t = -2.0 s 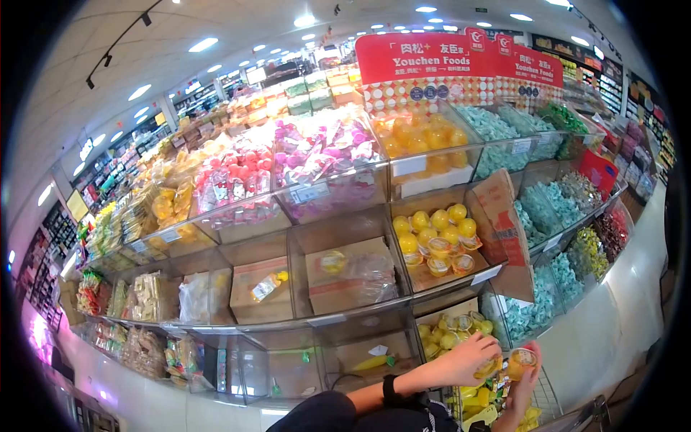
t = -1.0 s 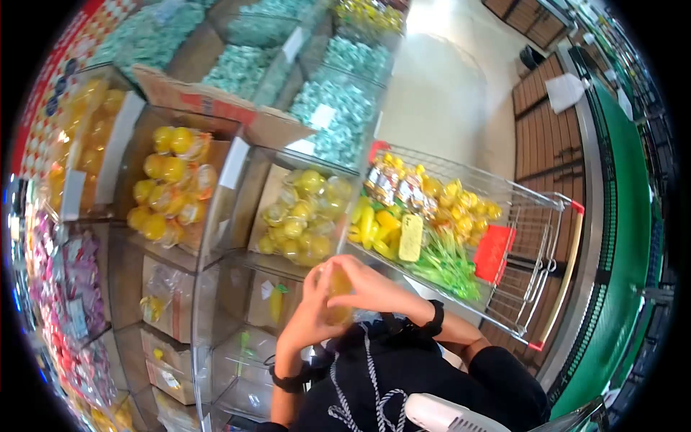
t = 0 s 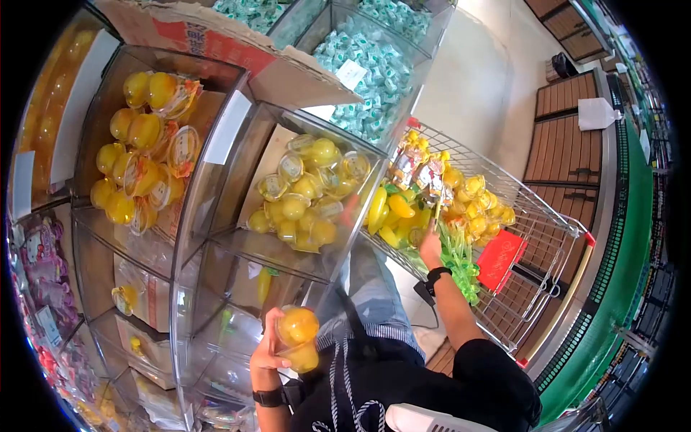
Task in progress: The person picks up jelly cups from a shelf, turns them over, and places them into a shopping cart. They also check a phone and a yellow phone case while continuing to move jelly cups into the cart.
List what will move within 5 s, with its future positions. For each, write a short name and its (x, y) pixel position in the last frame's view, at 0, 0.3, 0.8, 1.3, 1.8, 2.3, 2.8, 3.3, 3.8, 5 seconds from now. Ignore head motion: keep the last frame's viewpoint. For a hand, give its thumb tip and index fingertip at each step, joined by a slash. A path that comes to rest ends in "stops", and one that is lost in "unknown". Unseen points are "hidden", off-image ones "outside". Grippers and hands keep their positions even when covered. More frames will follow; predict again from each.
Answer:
phone in yellow case: (436, 213) (435, 230) (440, 226) (573, 263) (575, 276) (546, 284) (525, 262) (505, 272) (474, 304) (458, 286)
orange jelly cup: (297, 326) (288, 323) (292, 311) (292, 321) (285, 351) (278, 353) (277, 354) (293, 358) (373, 364) (347, 361)
orange jelly cup: (301, 355) (293, 352) (293, 340) (292, 352) (291, 379) (284, 380) (284, 381) (303, 390) (377, 405) (360, 403)
left hand: (292, 364)/(283, 311) (282, 360)/(273, 309) (281, 344)/(277, 294) (278, 358)/(279, 296) (277, 388)/(269, 326) (269, 390)/(264, 329) (267, 390)/(258, 326) (284, 402)/(269, 320) outside/(346, 280) outside/(309, 278)
right hand: (425, 238)/(434, 218) (436, 238)/(448, 221) (447, 226)/(451, 216) (560, 268)/(562, 241) (567, 292)/(562, 254) (542, 296)/(533, 276) (540, 299)/(524, 231) (515, 308)/(519, 227) (494, 336)/(488, 239) (483, 317)/(507, 238)

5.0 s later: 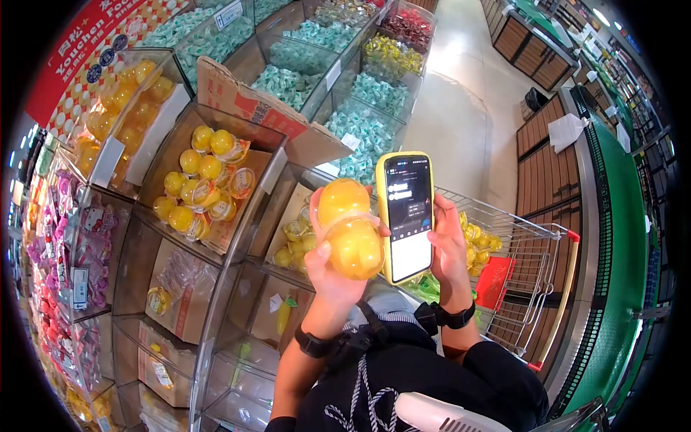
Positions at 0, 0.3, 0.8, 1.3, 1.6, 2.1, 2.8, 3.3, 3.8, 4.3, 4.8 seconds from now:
phone in yellow case: (406, 217) (408, 219) (411, 219) (414, 210) (403, 219) (396, 215) (391, 215) (394, 216) (413, 227) (500, 234) (570, 300)
orange jelly cup: (344, 205) (348, 207) (352, 209) (371, 222) (353, 212) (344, 202) (334, 202) (335, 205) (359, 212) (329, 232) (400, 233)
orange jelly cup: (354, 248) (358, 252) (364, 254) (387, 262) (367, 248) (361, 238) (350, 238) (348, 243) (367, 258) (326, 282) (395, 254)
left hand: (326, 246)/(331, 187) (331, 248)/(331, 189) (338, 250)/(330, 190) (372, 259)/(347, 202) (350, 244)/(333, 194) (343, 236)/(323, 187) (329, 237)/(313, 188) (324, 240)/(316, 190) (339, 254)/(328, 191) (302, 266)/(306, 200) (388, 231)/(409, 215)
right hand: (428, 235)/(431, 193) (425, 224)/(430, 196) (422, 220)/(428, 195) (408, 210)/(418, 196) (405, 231)/(420, 185) (383, 269)/(421, 184) (390, 253)/(422, 180) (405, 250)/(417, 186) (447, 242)/(416, 194) (525, 254)/(500, 199) (572, 318)/(574, 280)

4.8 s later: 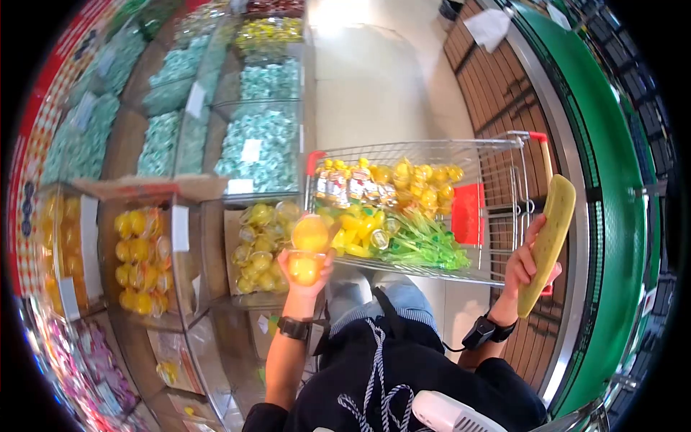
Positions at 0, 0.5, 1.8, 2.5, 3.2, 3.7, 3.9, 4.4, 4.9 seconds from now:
phone in yellow case: (546, 245) (556, 213) (553, 229) (546, 225) (582, 262) (634, 317) (631, 340) (630, 350) (607, 348)
orange jelly cup: (311, 234) (366, 212) (397, 203) (392, 207) stops
orange jelly cup: (306, 266) (371, 220) (400, 210) (385, 224) stops
left hand: (282, 250)/(307, 215) (369, 208)/(367, 196) (403, 211)/(396, 193) (381, 224)/(374, 224) (294, 270)/(291, 266) (162, 315)/(147, 312) (167, 279)/(136, 280) (166, 276)/(139, 273) (154, 270)/(145, 268)
right hand: (554, 268)/(545, 218) (560, 219)/(554, 190) (556, 227)/(549, 198) (551, 225)/(542, 193) (589, 268)/(581, 222) (628, 315)/(619, 297) (628, 336)/(621, 326) (613, 344)/(605, 346) (614, 343)/(607, 318)

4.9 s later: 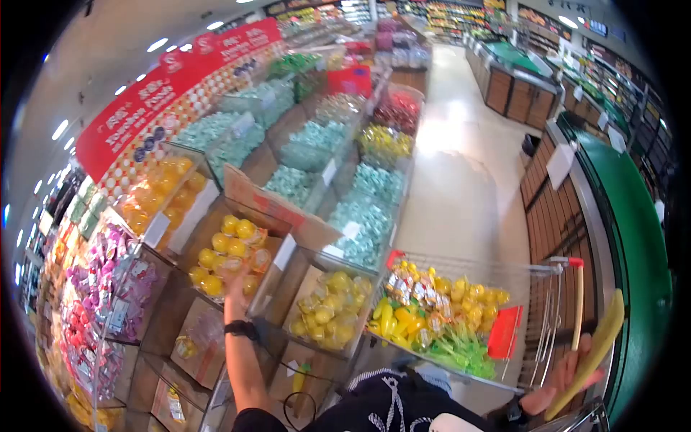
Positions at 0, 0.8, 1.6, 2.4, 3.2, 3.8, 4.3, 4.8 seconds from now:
phone in yellow case: (591, 354) (503, 339) (478, 365) (489, 365) stops
orange jelly cup: (232, 267) (238, 266) (233, 265) (276, 287) (444, 327) (449, 316) (447, 321) (385, 314)
orange jelly cup: (244, 280) (236, 277) (229, 277) (269, 278) (419, 318) (428, 317) (418, 315) hidden
left hand: (245, 266)/(233, 263) (239, 278)/(229, 267) (229, 267)/(225, 267) (268, 285)/(254, 275) (412, 317)/(418, 320) (426, 317)/(426, 313) (405, 333)/(403, 329) (386, 345)/(372, 316)
right hand: (603, 366)/(592, 345) (511, 342)/(510, 337) (481, 353)/(482, 354) (459, 309)/(459, 308) (441, 327)/(444, 335) (451, 323)/(451, 317) (452, 326)/(454, 319) (403, 316)/(397, 306)

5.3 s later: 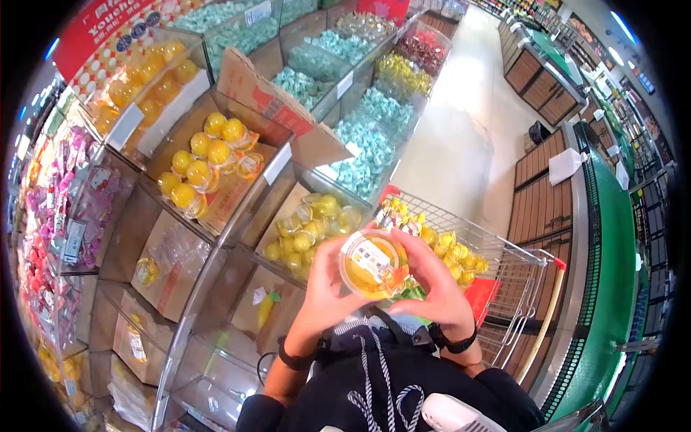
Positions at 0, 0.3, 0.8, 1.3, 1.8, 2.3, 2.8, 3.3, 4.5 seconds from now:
orange jelly cup: (373, 265) (398, 278) (406, 276) (402, 255) (398, 252) (407, 265) (425, 254) (422, 276) (399, 260)
left hand: (378, 294)/(355, 232) (393, 319)/(396, 227) (421, 306)/(410, 238) (407, 286)/(384, 232) (391, 275)/(392, 242) (406, 291)/(401, 251) (404, 281)/(399, 235) (415, 279)/(415, 244) (391, 289)/(380, 292)
right hand: (388, 301)/(394, 234) (404, 300)/(423, 243) (411, 299)/(441, 246) (421, 279)/(423, 243) (421, 277)/(424, 237) (442, 253)/(399, 237) (416, 283)/(448, 219) (408, 312)/(445, 235) (396, 264)/(404, 252)

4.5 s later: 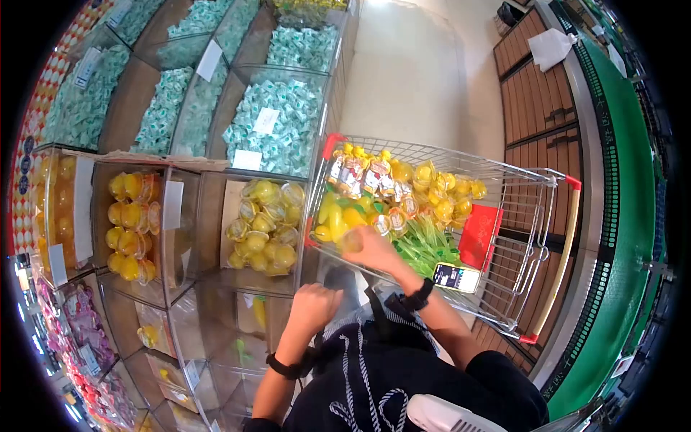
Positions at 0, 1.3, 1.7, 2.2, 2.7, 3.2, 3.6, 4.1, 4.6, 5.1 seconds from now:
orange jelly cup: (352, 243) (410, 238) stops
orange jelly cup: (153, 217) (153, 217) (150, 233) (210, 388) (273, 335) (296, 333) (322, 321) (339, 311) (340, 256) (421, 223)
left hand: (341, 295)/(329, 301) (141, 259)/(123, 231) (151, 242)/(143, 216) (232, 399)/(193, 385) (278, 381)/(215, 350) (291, 355)/(260, 314) (311, 345)/(295, 296) (357, 351)/(313, 287) (344, 290)/(325, 247) (293, 280)/(297, 265)
right hand: (345, 255)/(357, 230) (418, 236)/(419, 231) (417, 241)/(419, 236) (232, 358)/(212, 322) (266, 344)/(255, 301) (301, 344)/(286, 296) (342, 309)/(311, 275) (357, 299)/(328, 264) (351, 244)/(340, 237) (423, 220)/(425, 220)

